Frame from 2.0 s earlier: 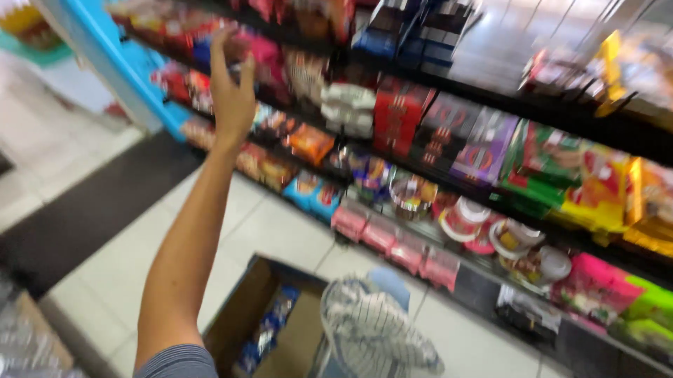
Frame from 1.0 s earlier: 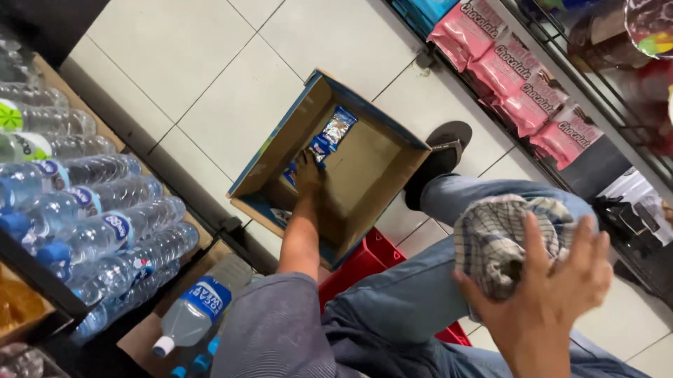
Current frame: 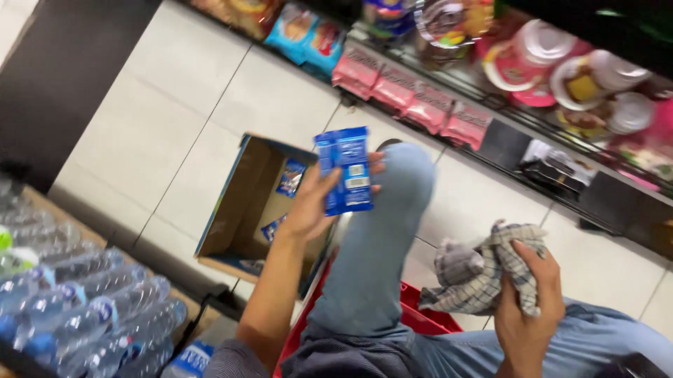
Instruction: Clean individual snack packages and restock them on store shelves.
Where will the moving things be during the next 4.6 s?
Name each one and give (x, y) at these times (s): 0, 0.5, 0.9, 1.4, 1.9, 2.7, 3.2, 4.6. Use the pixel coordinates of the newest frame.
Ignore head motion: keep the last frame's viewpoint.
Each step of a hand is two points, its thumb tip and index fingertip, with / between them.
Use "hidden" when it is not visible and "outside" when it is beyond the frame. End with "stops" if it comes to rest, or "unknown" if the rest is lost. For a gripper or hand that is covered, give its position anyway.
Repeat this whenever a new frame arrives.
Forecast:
checkered cloth: (489, 271) (590, 245) (602, 251) (592, 250) (561, 249) (527, 254) (559, 261) (562, 248)
blue snack packets: (345, 170) (659, 217) (589, 236) (608, 234) (667, 212) (614, 213) (636, 232) (552, 260)
left hand: (339, 168)/(364, 148) (482, 240)/(525, 201) (490, 243)/(503, 211) (496, 242)/(509, 209) (491, 192)/(520, 182) (472, 175)/(508, 180) (491, 194)/(518, 206) (479, 212)/(500, 235)
right hand: (506, 269)/(522, 246) (527, 255)/(565, 227) (521, 255)/(558, 228) (518, 256)/(555, 231) (483, 257)/(505, 234) (471, 266)/(478, 249) (499, 274)/(527, 245) (497, 260)/(524, 232)

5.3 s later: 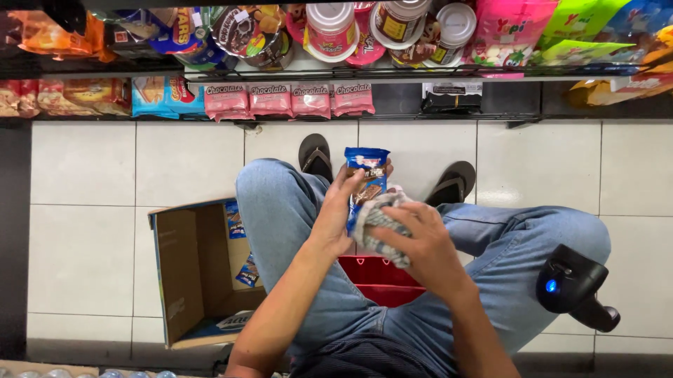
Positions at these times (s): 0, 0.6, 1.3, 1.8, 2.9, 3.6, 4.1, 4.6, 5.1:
checkered cloth: (383, 223) (371, 261) (306, 281) stops
black barcode scanner: (573, 286) (573, 286) (573, 286) (527, 264) (523, 308) stops
blue snack packets: (366, 184) (320, 173) (232, 201) (368, 206) (286, 168) hidden hidden hidden hidden
left hand: (358, 168)/(377, 161) (301, 167)/(318, 160) (175, 198)/(241, 152) (356, 200)/(393, 157) (265, 169)/(246, 112) (141, 175)/(150, 131) unknown
right hand: (387, 248)/(374, 229) (376, 252)/(378, 219) (458, 315)/(528, 252) (507, 291)/(515, 280) (522, 232)/(566, 183) unknown

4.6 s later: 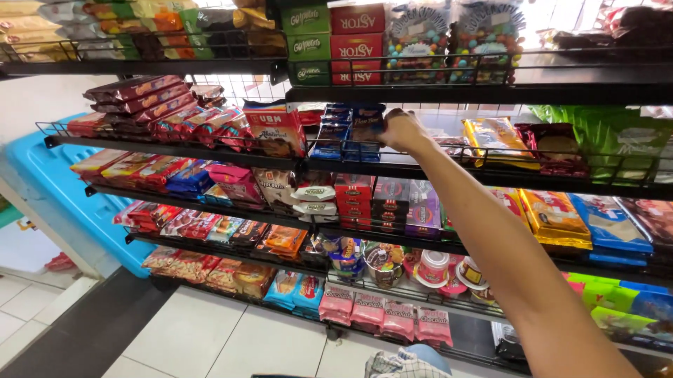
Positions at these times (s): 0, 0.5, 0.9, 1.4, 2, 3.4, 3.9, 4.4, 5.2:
checkered cloth: (400, 366) (400, 366) (400, 366) (379, 376) outside (425, 355) outside outside (452, 375)
blue snack packets: (367, 126) (359, 146) hidden hidden hidden hidden hidden hidden hidden
blue snack packets: outside outside outside outside outside (419, 370) (411, 332) (409, 339) (416, 351)
right hand: (364, 135)/(384, 137) (367, 151)/(384, 136) outside/(364, 357) outside outside/(405, 374) outside/(432, 357) outside outside outside/(456, 354)

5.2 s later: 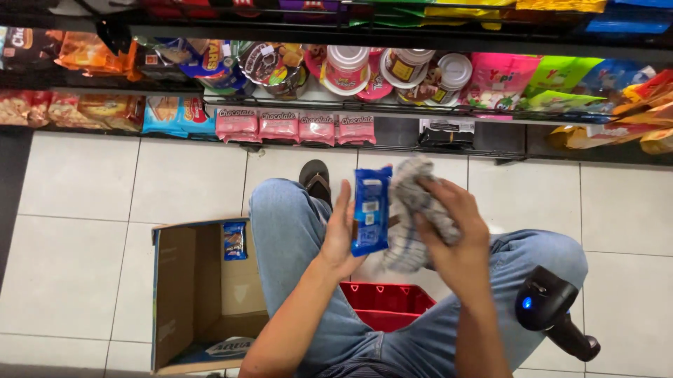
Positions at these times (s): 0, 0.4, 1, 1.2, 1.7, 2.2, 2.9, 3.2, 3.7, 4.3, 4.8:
checkered cloth: (416, 213) (387, 207) (383, 250) (385, 246) (430, 219) (362, 251) (289, 227) stops
black barcode scanner: (549, 306) (549, 306) (549, 306) (549, 306) (549, 306) (549, 306) (549, 306) (549, 306) (549, 306) (485, 273) (531, 273)
blue snack packets: (370, 211) (370, 235) (363, 195) (371, 193) (389, 224) (295, 202) (335, 191) (443, 210) (450, 209) (454, 204) (432, 203)
left hand: (342, 182)/(385, 175) (358, 194)/(391, 189) (333, 179)/(373, 162) (338, 181)/(380, 163) (379, 199)/(395, 192) (270, 191)/(294, 184) (318, 202)/(306, 174) (411, 221)/(398, 196) (447, 236)/(440, 208) (444, 235)/(439, 197) (420, 216)/(420, 188)
right hand: (416, 225)/(422, 185) (390, 225)/(389, 186) (395, 271)/(379, 239) (399, 273)/(382, 243) (427, 235)/(435, 194) (373, 268)/(370, 224) (373, 247)/(389, 200) (467, 220)/(481, 203) (536, 312)/(586, 262) (473, 296)/(481, 283) (511, 298)/(543, 280)

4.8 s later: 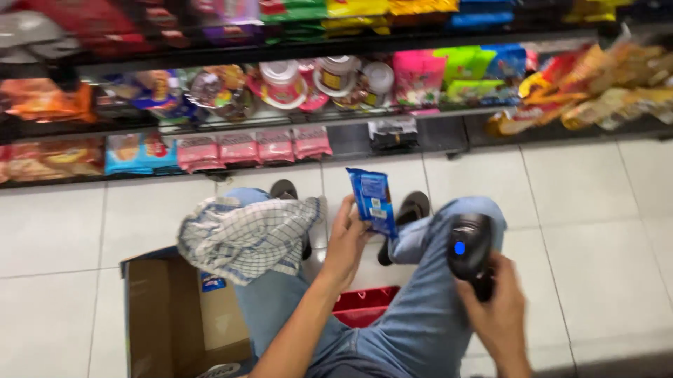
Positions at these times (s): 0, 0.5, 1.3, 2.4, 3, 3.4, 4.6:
checkered cloth: (247, 237) (247, 237) (247, 237) (247, 237) (247, 237) (247, 237) (277, 207)
black barcode scanner: (470, 252) (507, 253) stops
blue snack packets: (372, 202) (299, 219) outside outside outside outside hidden
left hand: (366, 216)/(363, 191) (257, 207)/(345, 185) (51, 3)/outside outside outside (131, 182)/(129, 169) (232, 270)/(210, 278)
right hand: (458, 279)/(482, 257) (494, 259)/(508, 224) outside outside outside (84, 78)/(59, 2) (293, 223)/(284, 195)

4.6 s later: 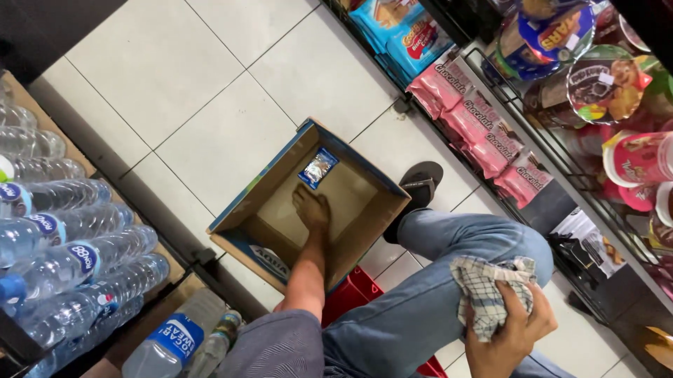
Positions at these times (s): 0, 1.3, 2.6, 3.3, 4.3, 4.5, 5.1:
checkered cloth: (492, 292) outside outside outside outside outside outside
blue snack packet: (318, 168) (440, 201) (581, 343) (569, 341) (566, 349) (588, 346) (582, 344)
left hand: (320, 196)/(301, 183) (421, 206)/(420, 187) (575, 347)/(579, 317) (566, 335)/(577, 315) (553, 330)/(576, 345) (561, 321)/(596, 344) (558, 328)/(590, 332)
right hand: (469, 299)/(503, 282) outside outside outside outside outside outside

